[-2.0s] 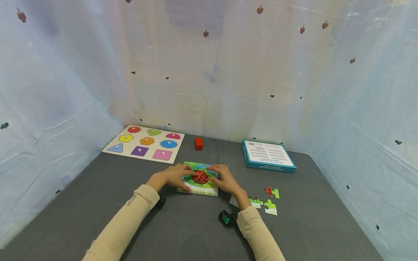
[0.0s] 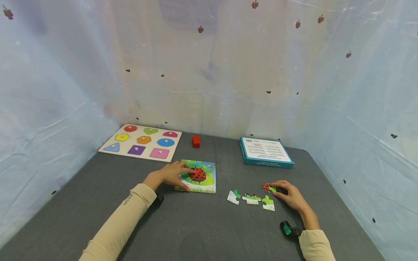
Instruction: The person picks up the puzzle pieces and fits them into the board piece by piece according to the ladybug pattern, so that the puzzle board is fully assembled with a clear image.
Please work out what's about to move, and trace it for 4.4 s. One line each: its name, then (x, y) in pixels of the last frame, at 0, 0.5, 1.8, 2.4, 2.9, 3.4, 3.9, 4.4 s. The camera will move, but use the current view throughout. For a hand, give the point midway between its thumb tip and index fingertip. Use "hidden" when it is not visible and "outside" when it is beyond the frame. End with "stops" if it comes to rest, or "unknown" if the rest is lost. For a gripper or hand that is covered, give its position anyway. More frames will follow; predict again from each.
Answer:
red and green ladybug puzzle piece: (269, 188) (249, 178) (207, 177) stops
right hand: (270, 190) (250, 179) (205, 178) stops

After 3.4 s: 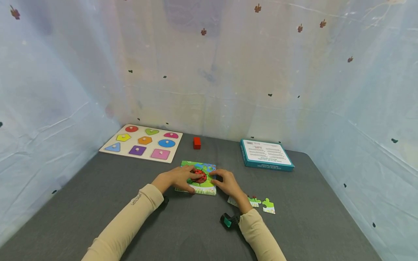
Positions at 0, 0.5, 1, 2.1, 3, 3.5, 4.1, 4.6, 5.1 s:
white and dark green corner puzzle piece: (232, 200) (232, 200) (232, 200) (234, 198) (207, 183) (189, 181) (183, 185) stops
left hand: (196, 185) (190, 183) (183, 181) unknown
right hand: (207, 179) (208, 178) (207, 180) (232, 200) (205, 186) (187, 185) (182, 185) stops

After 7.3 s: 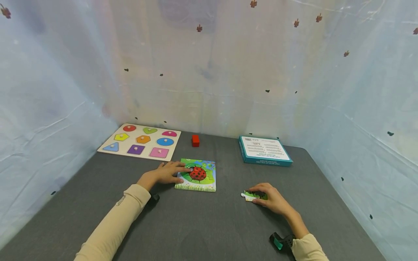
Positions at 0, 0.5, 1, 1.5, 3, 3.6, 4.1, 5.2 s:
green and white edge puzzle piece with ladybug legs: (251, 196) (226, 185) (198, 183) stops
light green and white corner puzzle piece: (267, 202) (267, 202) (267, 202) (267, 202) (267, 202) (267, 200) (267, 199) (224, 185)
left hand: (184, 177) (184, 177) (184, 177) (186, 177) (192, 179) stops
right hand: (248, 196) (224, 186) (198, 185) (193, 184) (197, 187) (227, 187) (262, 197) (221, 187)

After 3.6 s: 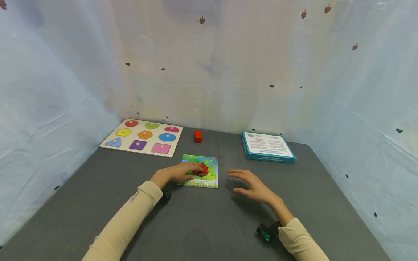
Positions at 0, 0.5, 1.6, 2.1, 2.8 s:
light green and white corner puzzle piece: (270, 198) (269, 197) (226, 183) (211, 182) (211, 181)
right hand: (229, 184) (264, 194) (223, 185) (208, 181) (205, 181)

